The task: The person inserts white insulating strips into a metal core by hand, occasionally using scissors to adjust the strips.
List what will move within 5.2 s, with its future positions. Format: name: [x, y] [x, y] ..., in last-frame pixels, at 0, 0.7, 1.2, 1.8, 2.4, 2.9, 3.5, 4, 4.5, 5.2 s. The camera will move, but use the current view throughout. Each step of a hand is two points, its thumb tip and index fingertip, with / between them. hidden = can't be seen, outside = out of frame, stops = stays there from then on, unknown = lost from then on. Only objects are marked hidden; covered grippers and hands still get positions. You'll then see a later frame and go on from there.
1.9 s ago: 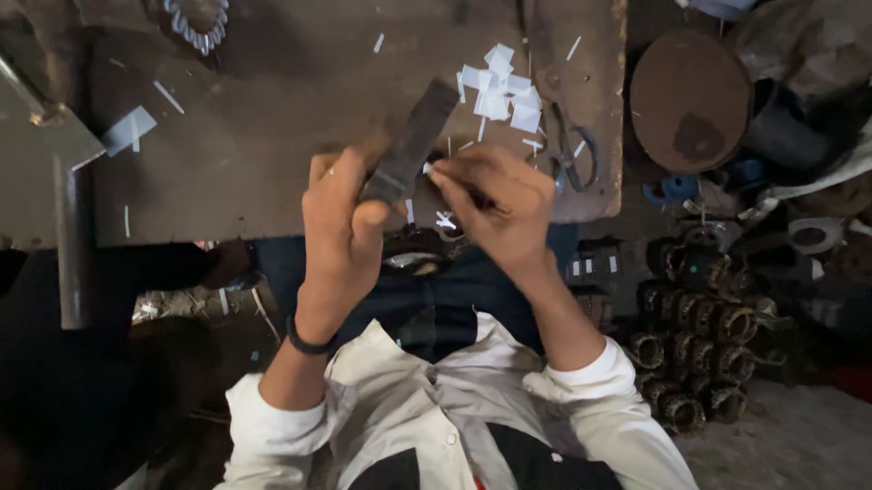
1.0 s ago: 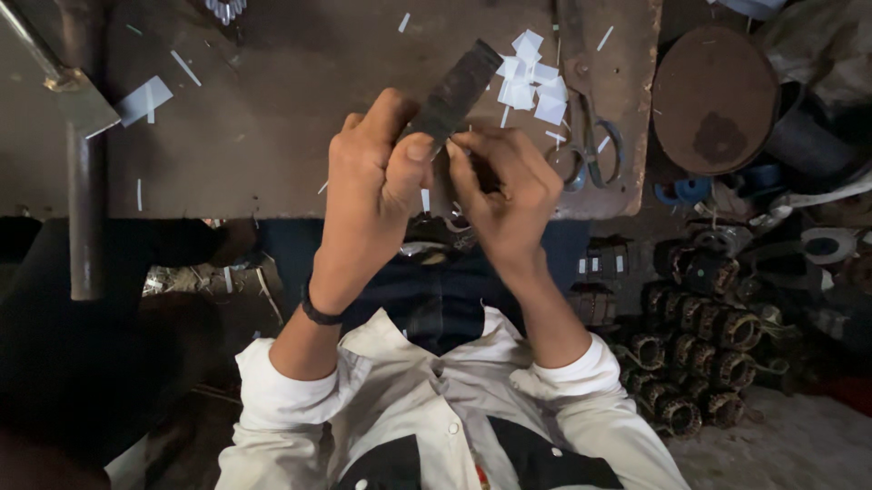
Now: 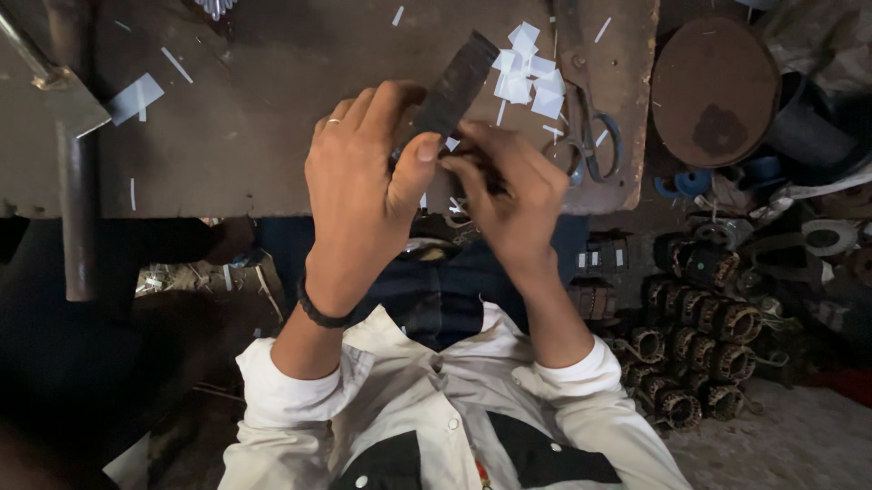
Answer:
laminated metal stator core: [451, 93] [448, 98] [449, 92] [448, 97] [441, 107] [447, 106] [443, 108] [440, 109] [423, 149] [424, 163]
white insulating paper piece: hidden hidden hidden hidden hidden hidden hidden hidden [508, 56] [480, 208]
left hand: [440, 135]/[419, 96] [446, 139]/[419, 103] [448, 140]/[420, 104] [443, 145]/[417, 100] [430, 149]/[411, 99] [422, 152]/[405, 73] [417, 155]/[410, 105] [402, 161]/[406, 112] [380, 213]/[417, 119] [376, 265]/[384, 249]
right hand: [453, 157]/[470, 128] [456, 143]/[483, 129] [463, 148]/[468, 131] [450, 127]/[497, 77] [443, 144]/[474, 33] [449, 134]/[479, 56] [440, 130]/[470, 55] [452, 145]/[480, 59] [512, 65]/[511, 38] [475, 216]/[476, 203]

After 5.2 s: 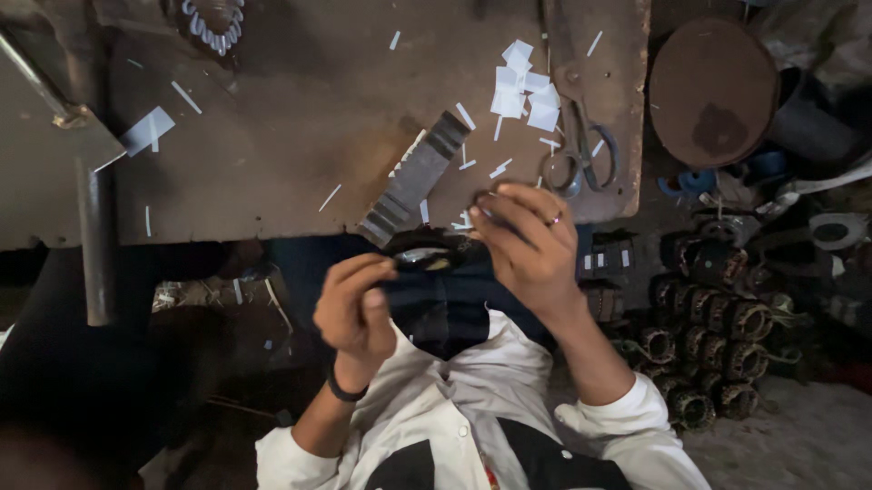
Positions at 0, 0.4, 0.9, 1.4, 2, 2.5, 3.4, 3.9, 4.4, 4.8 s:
laminated metal stator core: [414, 178] [414, 178] [414, 178] [414, 178] [414, 178] [419, 176] [430, 166] stops
white insulating paper piece: [476, 218] [462, 280] [474, 292] [453, 305] [476, 255] [456, 200] [431, 197] [438, 196] [439, 194] hidden
left hand: [374, 278]/[382, 261] [471, 290]/[458, 265] [466, 301]/[464, 288] [449, 307]/[454, 304] [344, 268]/[338, 235] [417, 169]/[388, 211] [439, 143]/[414, 185] [438, 149]/[411, 188] [446, 150]/[410, 188] [439, 157]/[404, 197]
right hand: [471, 225]/[472, 213] [494, 275]/[472, 268] [499, 277]/[491, 283] [482, 305]/[467, 295] [489, 255]/[494, 246] [464, 206]/[476, 197] [440, 200]/[447, 186] [432, 208]/[445, 181] [440, 203]/[457, 176] [439, 178]/[473, 170]

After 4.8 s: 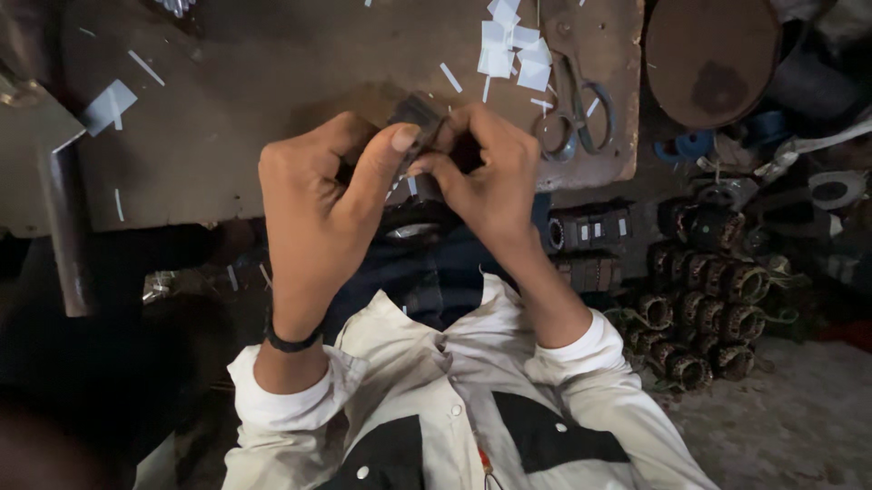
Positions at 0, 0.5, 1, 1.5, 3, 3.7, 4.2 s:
laminated metal stator core: [402, 143] [394, 144] [385, 156] [385, 152] [392, 140] stops
white insulating paper piece: hidden hidden hidden hidden [493, 22] [479, 232] [469, 259]
left hand: [406, 127]/[373, 173] [368, 108]/[353, 152] [356, 141]/[340, 188] [362, 136]/[351, 107] [408, 78]/[329, 13] [470, 243]/[460, 232] [459, 265]/[452, 251]
right hand: [415, 152]/[451, 141] [386, 164]/[404, 59] [397, 171]/[400, 104] [402, 168]/[419, 80] [506, 16]/[511, 9] [494, 231]/[506, 208] [483, 251]/[490, 245]

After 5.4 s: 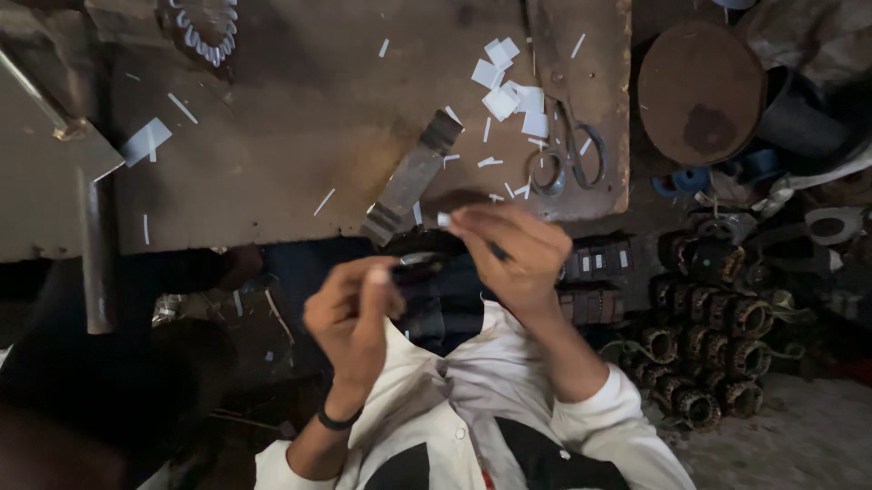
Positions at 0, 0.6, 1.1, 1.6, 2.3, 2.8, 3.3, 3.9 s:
white insulating paper piece: [444, 219] [430, 195] [434, 193] [430, 196] hidden hidden hidden hidden
white insulating paper piece: [535, 124] [535, 124] [535, 124] [535, 124] [535, 124] [535, 124] [507, 176] [447, 255]
left hand: [379, 266]/[392, 261] [348, 242]/[363, 174] [358, 228]/[391, 171] [358, 232]/[391, 169] [352, 237]/[390, 170] [353, 238]/[366, 156] [319, 265]/[309, 247] [442, 286]/[435, 260]
right hand: [459, 224]/[462, 216] [437, 196]/[442, 182] [435, 192]/[444, 179] [432, 201]/[442, 186] [429, 181]/[450, 158] [527, 178]/[544, 149] [505, 197]/[507, 173] [478, 251]/[463, 249]

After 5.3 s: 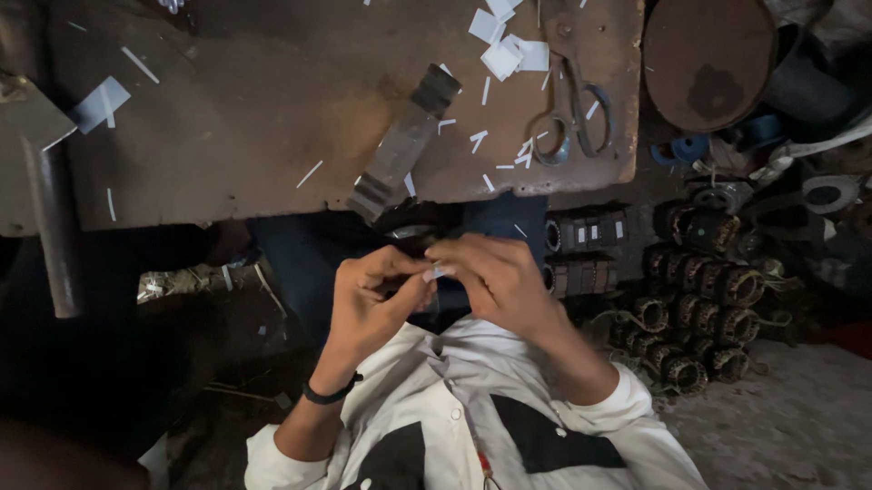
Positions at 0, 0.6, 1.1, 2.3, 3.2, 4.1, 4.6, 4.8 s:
laminated metal stator core: [403, 143] [403, 143] [417, 116] [411, 111] [410, 134] [406, 140] stops
white insulating paper piece: [436, 272] [438, 168] [435, 139] [430, 141] hidden hidden hidden hidden
white insulating paper piece: [500, 60] [500, 60] [500, 60] [500, 60] [506, 58] [470, 251] [462, 266] [443, 272]
left hand: [428, 276]/[427, 277] [331, 236]/[321, 194] [396, 198]/[382, 142] [378, 188]/[370, 128] [374, 210]/[378, 156] [469, 261]/[453, 243] [449, 273]/[452, 269] [435, 274]/[439, 274]
right hand: [449, 266]/[439, 252] [455, 174]/[458, 166] [440, 144]/[448, 125] [442, 137]/[461, 113] [518, 84]/[522, 64] [483, 239]/[484, 229] [484, 255]/[471, 251] [473, 264]/[453, 254]

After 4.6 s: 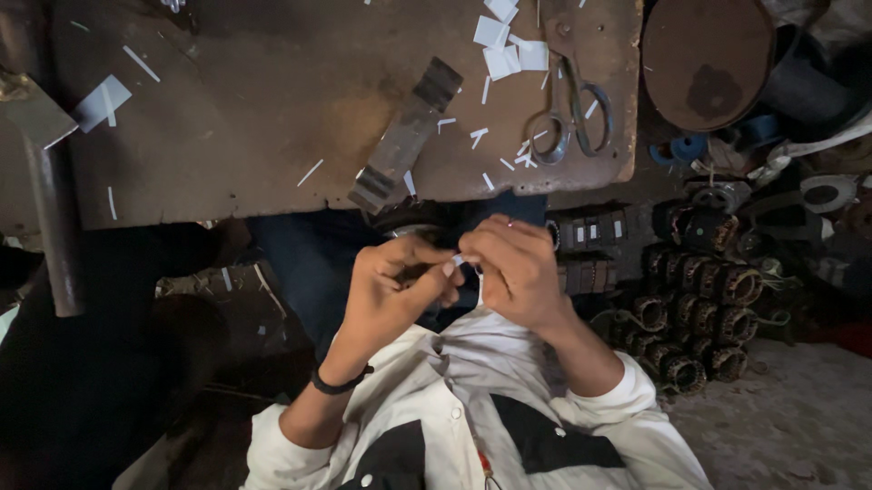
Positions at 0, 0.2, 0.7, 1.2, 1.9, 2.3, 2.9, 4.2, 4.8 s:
laminated metal stator core: [406, 135] [406, 135] [406, 135] [401, 120] [407, 124] [417, 120] [419, 117] [430, 119] [421, 117]
white insulating paper piece: [459, 259] [440, 265] [447, 217] [431, 145] [425, 149] [424, 159] [425, 160] hidden hidden
left hand: [446, 267]/[450, 262] [433, 268]/[437, 268] [346, 220]/[351, 210] [335, 163]/[363, 143] [348, 171]/[373, 154] [374, 169]/[382, 142] [376, 158]/[395, 130] [383, 166]/[388, 159] [386, 153]/[386, 142]
right hand: [481, 248]/[468, 244] [470, 257]/[451, 247] [463, 214]/[464, 210] [440, 153]/[453, 144] [428, 154]/[442, 141] [431, 159]/[438, 143] [430, 168]/[441, 145] [431, 138]/[471, 107] [422, 137]/[466, 82]

